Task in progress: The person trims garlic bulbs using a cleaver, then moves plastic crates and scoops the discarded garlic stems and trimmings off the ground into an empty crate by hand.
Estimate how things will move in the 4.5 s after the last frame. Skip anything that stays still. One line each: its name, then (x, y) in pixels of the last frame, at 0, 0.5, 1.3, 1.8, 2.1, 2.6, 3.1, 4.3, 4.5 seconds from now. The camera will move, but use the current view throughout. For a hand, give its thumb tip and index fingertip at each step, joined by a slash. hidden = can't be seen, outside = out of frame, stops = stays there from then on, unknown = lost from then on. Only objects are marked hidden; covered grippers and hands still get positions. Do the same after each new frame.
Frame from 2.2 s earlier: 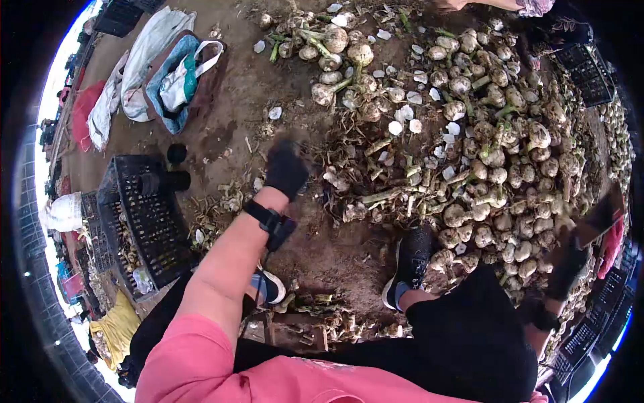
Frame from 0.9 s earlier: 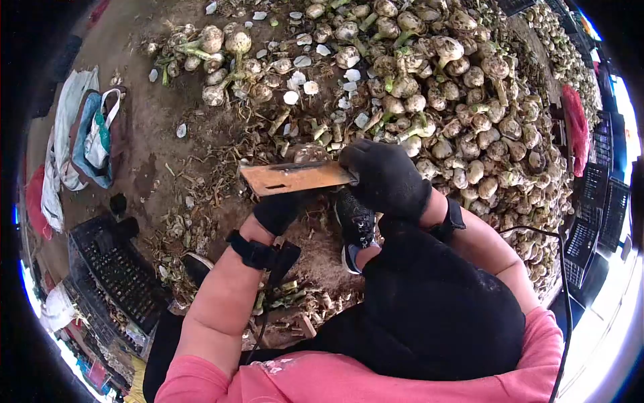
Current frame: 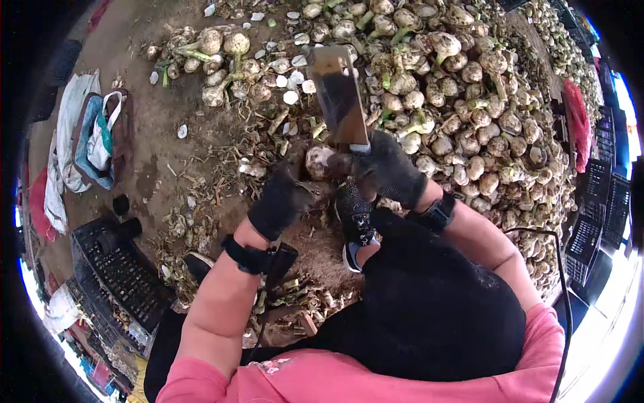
rusty cleaver: (339, 99) (323, 130) (556, 96) (337, 84) (323, 95) (296, 175) (356, 123) (383, 114) (538, 105)
dirty garlic bulb: (320, 161) (316, 183) hidden hidden hidden hidden hidden hidden hidden
dirty garlic bulb: (260, 94) (260, 94) (260, 92) (319, 141) (309, 154) (313, 152) (314, 201) hidden hidden
left hand: (328, 183)/(322, 149) (315, 190)/(325, 167) (258, 108)/(258, 80) (314, 156)/(319, 131) (323, 168)/(316, 140) (314, 175)/(319, 157) (312, 193)/(326, 170) (338, 177)/(339, 144) (240, 132)/(235, 121)
right hand: (347, 156)/(342, 145) (366, 156)/(367, 148) (525, 123)/(530, 117) (346, 139)/(341, 129) (334, 138)/(325, 126) (351, 175)/(348, 156) (379, 150)/(382, 138) (385, 161)/(381, 146) (505, 133)/(507, 122)

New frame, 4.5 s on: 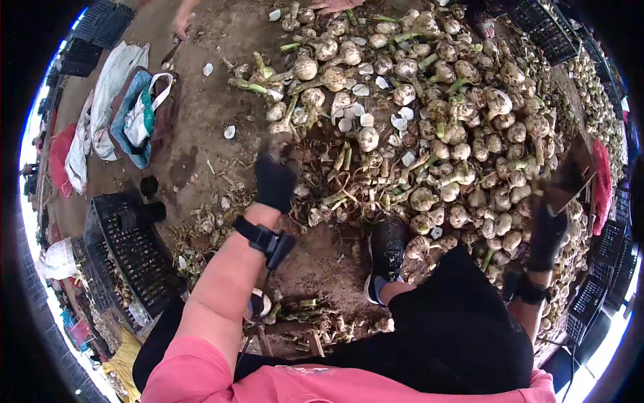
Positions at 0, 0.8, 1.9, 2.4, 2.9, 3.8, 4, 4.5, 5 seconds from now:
rusty cleaver: (571, 176) (464, 159) (423, 168) (436, 182) (395, 141) (345, 206) (346, 192) (408, 149) (420, 163)
garlic bulb with long stalk: hidden hidden (273, 169) (283, 162) (365, 194) (356, 188) (357, 216) (377, 197) (354, 205)
left hand: (295, 150)/(292, 137) (315, 149)/(314, 125) (116, 261)/(105, 259) (275, 169)/(270, 156) (350, 198)/(358, 172) (367, 215)/(369, 195) (363, 218)/(366, 198) (375, 214)/(381, 183) (357, 214)/(364, 181)
right hand: (537, 199)/(541, 188) (452, 192)/(458, 172) (421, 200)/(425, 186) (436, 211)/(440, 196) (383, 201)/(382, 179) (397, 221)/(394, 202) (409, 208)/(405, 193) (392, 203)/(395, 182) (422, 205)/(423, 194)

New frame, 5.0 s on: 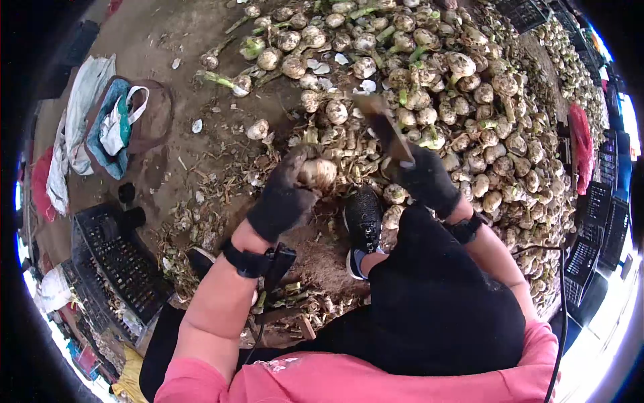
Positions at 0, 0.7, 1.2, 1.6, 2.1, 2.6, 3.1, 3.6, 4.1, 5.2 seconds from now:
rusty cleaver: (382, 128) (559, 131) (349, 97) (314, 182) (398, 122) (375, 113) (404, 113) (556, 132) (373, 83) (310, 172)
pale garlic bulb: (258, 130) (265, 128) (326, 163) (325, 160) (331, 182) (342, 173) (347, 166) hidden hidden hidden
garlic bulb with long stalk: (310, 101) (310, 101) (310, 101) (310, 101) (310, 101) (310, 101) (310, 101) (311, 101) (332, 140) (322, 154)
left hand: (323, 185)/(326, 151) (270, 136)/(257, 120) (340, 178)/(343, 150) (324, 181)/(327, 164) (343, 203)/(343, 172) (351, 184)/(352, 151) (343, 176)/(347, 149) (314, 107)/(302, 96) (330, 156)/(330, 121) (322, 174)/(333, 164)
right hand: (389, 169)/(389, 159) (529, 151)/(528, 146) (340, 151)/(339, 138) (369, 190)/(366, 166) (406, 152)/(404, 141) (376, 163)/(377, 149) (385, 172)/(386, 154) (533, 154)/(538, 145) (361, 134)/(351, 123) (371, 186)/(368, 164)

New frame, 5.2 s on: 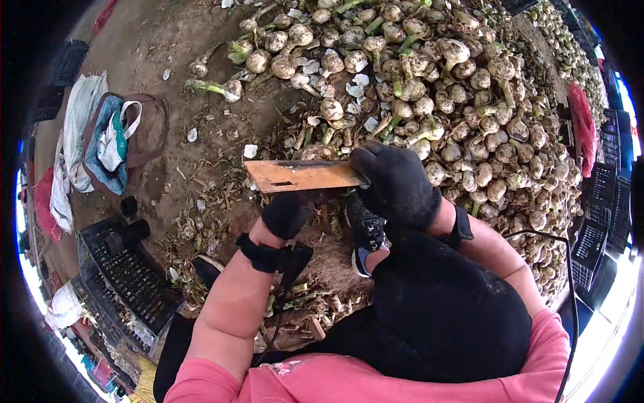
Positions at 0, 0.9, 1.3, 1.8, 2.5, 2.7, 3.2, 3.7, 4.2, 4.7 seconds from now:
rusty cleaver: (304, 175) (358, 111) (365, 149) (534, 111) (405, 93) (397, 116) (363, 87) (315, 175) (389, 107) (357, 123)
garlic bulb with long stalk: (316, 154) (333, 156) (325, 167) hidden hidden hidden hidden hidden hidden hidden
large garlic bulb: (332, 63) (332, 63) (332, 63) (332, 63) (332, 63) (330, 67) (359, 103) (344, 138) (346, 154) (269, 219)
left hand: (317, 175)/(329, 163) (334, 168)/(331, 137) (338, 175)/(333, 146) (308, 131)/(301, 106) (303, 107)/(293, 81) (313, 106)/(305, 85) (353, 148)/(348, 119) (324, 171)/(334, 156) (333, 200)/(353, 170) (323, 192)/(309, 158)
right hand: (368, 185)/(363, 162) (362, 161)/(358, 141) (391, 160)/(390, 153) (495, 144)/(499, 134) (415, 131)/(416, 116) (407, 148)/(408, 133) (368, 132)/(364, 111) (378, 171)/(373, 149) (397, 146)/(397, 136) (354, 165)/(349, 156)

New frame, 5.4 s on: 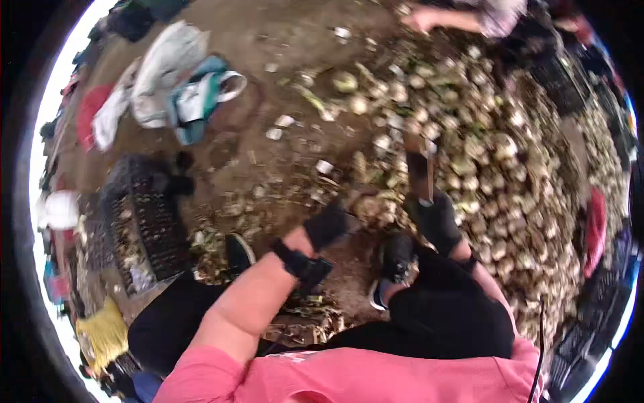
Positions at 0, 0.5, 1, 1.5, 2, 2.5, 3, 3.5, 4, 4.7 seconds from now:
rusty cleaver: (419, 166) (421, 195) (542, 194) (458, 184) (376, 127) (367, 105) (357, 119) (256, 180) (182, 231) hidden
small garlic bulb: (385, 141) (385, 141) (385, 141) (372, 139) hidden hidden hidden hidden hidden hidden
garlic bulb with thick green stalk: (330, 112) (330, 112) (330, 112) (330, 112) (325, 115) (338, 88) hidden hidden hidden hidden
handful of garlic scraps: hidden hidden hidden hidden hidden hidden (318, 184) (105, 235) hidden hidden
left hand: (372, 220)/(384, 191) (373, 226)/(393, 204) (387, 186)/(389, 171) (377, 145)/(373, 128) (329, 126)/(319, 113) (340, 95)/(338, 90) (312, 179)/(320, 174) (109, 231)/(110, 219) (89, 316)/(83, 306) (177, 298)/(173, 287)
right hand: (413, 202)/(413, 196) (432, 220)/(433, 214) (514, 217)/(518, 212) (459, 204)/(460, 193) (397, 141)/(396, 135) (374, 118)/(376, 114) (380, 141)/(380, 139) (289, 197)/(288, 190) (211, 261)/(200, 238) (149, 257)/(141, 237)

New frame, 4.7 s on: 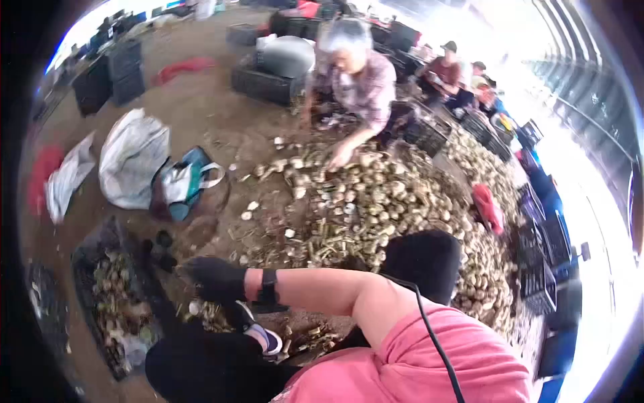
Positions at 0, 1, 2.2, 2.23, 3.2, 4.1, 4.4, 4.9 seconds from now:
empty black plastic crate: (267, 81) (267, 81) (267, 81) (267, 81) (267, 81) (267, 72) (259, 80) (230, 112)
left hand: (184, 365)/(177, 354) (166, 379)/(157, 369) (144, 365)/(134, 356) (138, 362)/(129, 353) (167, 235)/(162, 233) (190, 198)/(183, 199) (189, 199)/(182, 199) (174, 225)/(165, 225)
right hand: (193, 283)/(183, 263) (386, 268)/(387, 237) (328, 212)/(314, 175) (320, 220)/(304, 186) (253, 126)/(252, 114) (274, 86)/(277, 83) (262, 102)/(262, 102) (250, 115)/(249, 110)

